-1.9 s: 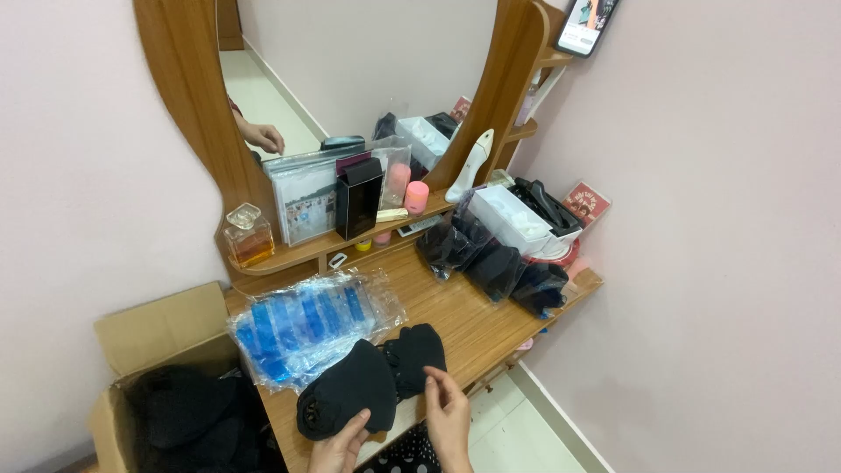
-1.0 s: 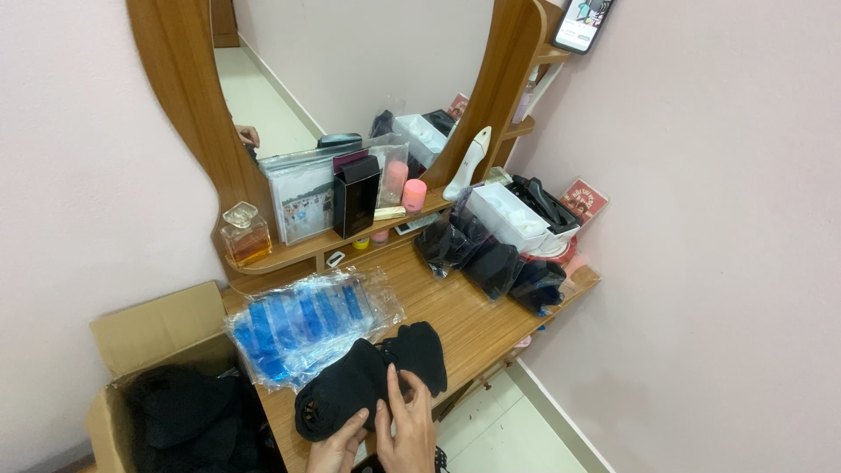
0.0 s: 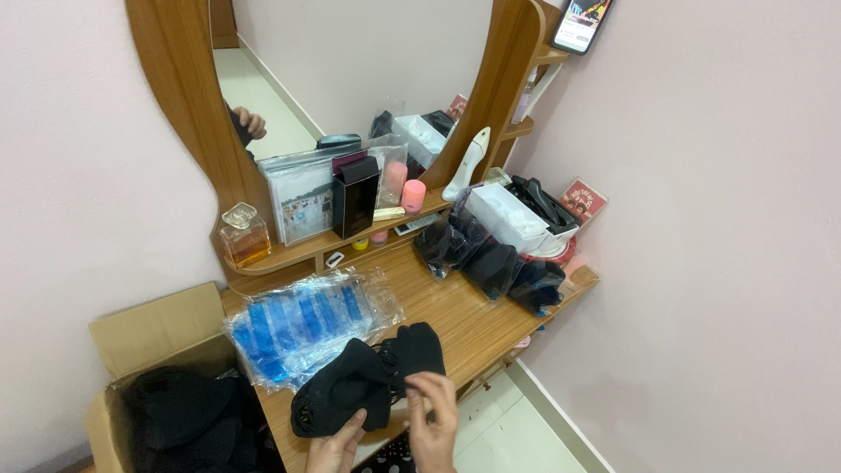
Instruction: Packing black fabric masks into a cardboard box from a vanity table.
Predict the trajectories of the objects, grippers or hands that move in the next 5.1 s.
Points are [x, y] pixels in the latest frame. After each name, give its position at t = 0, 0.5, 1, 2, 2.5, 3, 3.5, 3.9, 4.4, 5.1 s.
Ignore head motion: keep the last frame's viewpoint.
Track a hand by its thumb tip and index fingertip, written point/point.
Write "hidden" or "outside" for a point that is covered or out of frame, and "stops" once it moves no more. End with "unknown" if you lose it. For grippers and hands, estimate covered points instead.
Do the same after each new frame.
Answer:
black fabric mask: [360, 377] [415, 357] [415, 357] [413, 356] [420, 353] [420, 353] [420, 353] hidden hidden hidden
black fabric mask: hidden [346, 389] [346, 388] [348, 385] [351, 384] [349, 384] [350, 382] [409, 351] [413, 356] [413, 358]
right hand: [412, 391]/[406, 379] [434, 369]/[444, 358] [431, 371]/[444, 350] [437, 368]/[439, 353] [405, 383]/[396, 373] [379, 409]/[394, 367] [388, 400]/[383, 403] [430, 371]/[427, 368] [432, 366]/[441, 352] [431, 370]/[435, 355]

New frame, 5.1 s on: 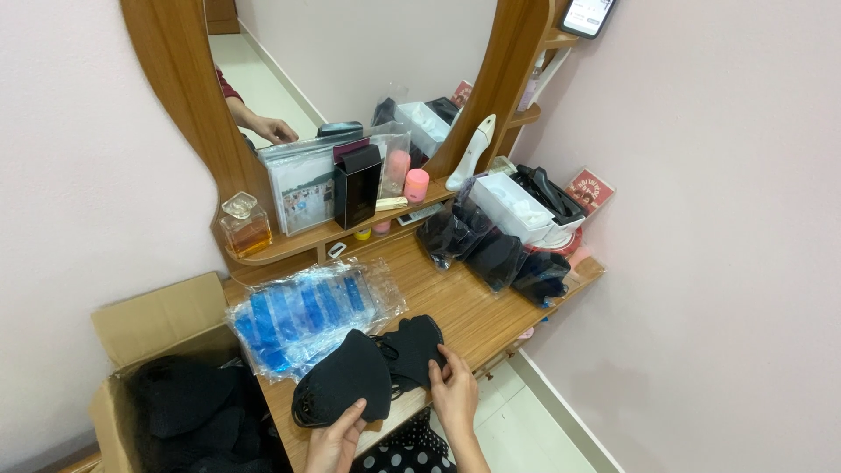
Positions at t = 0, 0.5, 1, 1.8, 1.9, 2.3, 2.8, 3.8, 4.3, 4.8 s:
black fabric mask: [348, 377] [350, 377] [351, 376] [356, 374] [357, 374] [354, 376] [419, 347] [416, 349] [416, 349] [423, 344]
right hand: [433, 362]/[437, 347] [436, 363]/[435, 350] [391, 383]/[393, 354] [391, 391]/[385, 390] [393, 391]/[390, 391] [398, 405]/[384, 394] [435, 356]/[448, 342] [435, 361]/[436, 342] [434, 360]/[436, 343] [431, 364]/[427, 350]

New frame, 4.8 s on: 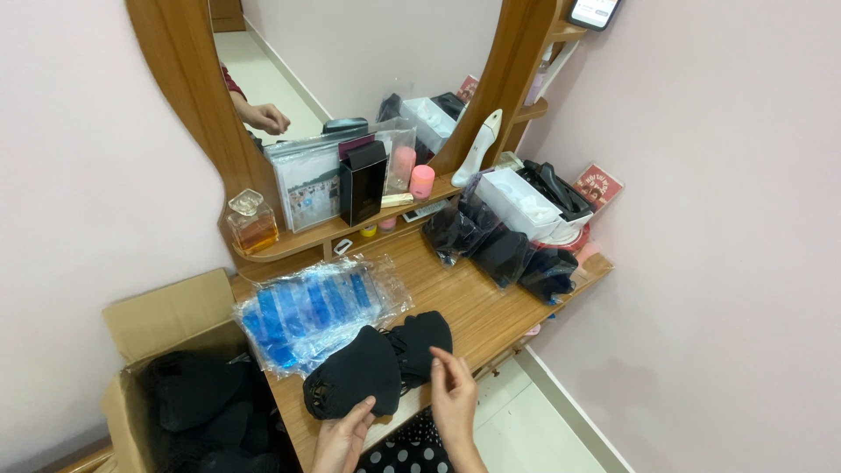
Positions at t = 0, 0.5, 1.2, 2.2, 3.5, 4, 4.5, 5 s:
black fabric mask: [357, 372] [361, 367] [363, 366] [423, 346] [428, 340] [428, 340] [428, 340] hidden
black fabric mask: hidden hidden hidden [360, 374] [364, 373] [361, 368] [363, 366] [419, 338]
left hand: [373, 396]/[359, 380] [377, 398]/[372, 387] [375, 400]/[372, 393] [365, 398]/[358, 379] [372, 399]/[366, 383] [372, 399]/[365, 382] [375, 402]/[372, 395] [370, 400]/[367, 387]
right hand: [436, 363]/[432, 349] [398, 367]/[401, 336] [397, 385]/[399, 386] [442, 360]/[449, 346] [421, 369]/[428, 346] [384, 395]/[401, 352] [393, 392]/[390, 384] [429, 359]/[425, 356]

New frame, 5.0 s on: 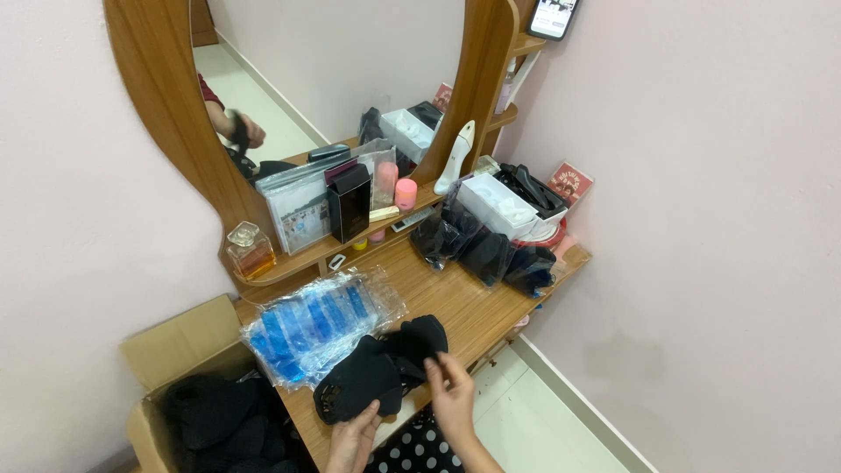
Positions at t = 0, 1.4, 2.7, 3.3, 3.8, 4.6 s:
black fabric mask: [364, 381] [367, 378] [375, 370] [414, 342] [420, 348] [420, 348]
right hand: [426, 362]/[422, 359] [436, 368]/[438, 345] [399, 390]/[400, 393] [426, 362]/[423, 360] [434, 365]/[445, 344] [431, 368]/[437, 343]

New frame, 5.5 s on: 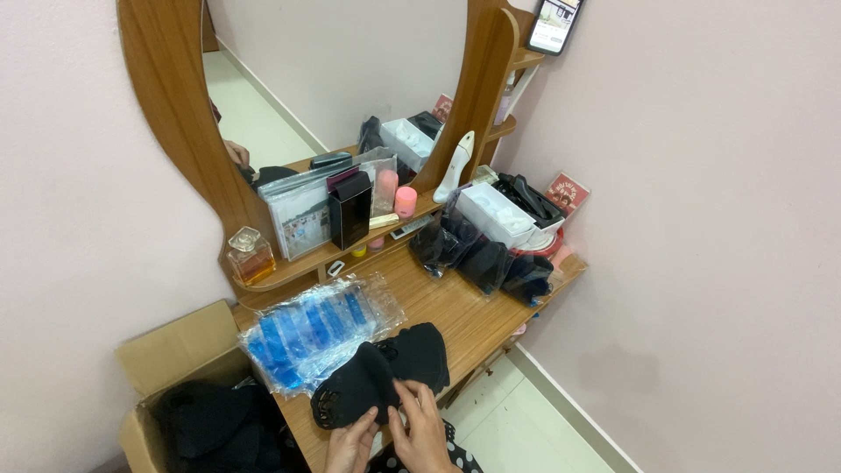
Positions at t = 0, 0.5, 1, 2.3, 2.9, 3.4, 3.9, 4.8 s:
black fabric mask: [367, 378] [375, 378] [413, 346] [417, 356] [421, 354] [421, 354] [421, 354] hidden
black fabric mask: hidden hidden [359, 388] [363, 386] [362, 386] [364, 383] [374, 375] [418, 356]
right hand: [391, 406]/[393, 378] [397, 399]/[398, 402] [431, 365]/[429, 364] [431, 379]/[437, 356] [431, 372]/[437, 352] [399, 393]/[396, 371] [385, 405]/[386, 396] [438, 367]/[435, 366]

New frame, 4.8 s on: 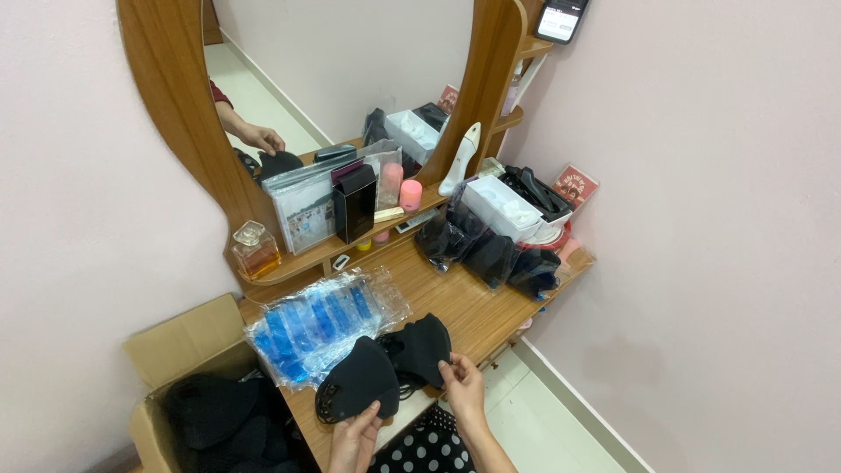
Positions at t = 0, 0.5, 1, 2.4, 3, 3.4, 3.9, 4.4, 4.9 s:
black fabric mask: [364, 380] [366, 380] [367, 380] [370, 370] [415, 344] [420, 348] stops
right hand: [442, 361]/[439, 360] [444, 366]/[451, 348] [439, 370]/[440, 359] [396, 395]/[395, 395] [428, 366]/[428, 366] [440, 363]/[445, 351] [433, 371]/[440, 351] [429, 374]/[435, 353] [389, 400]/[403, 362]

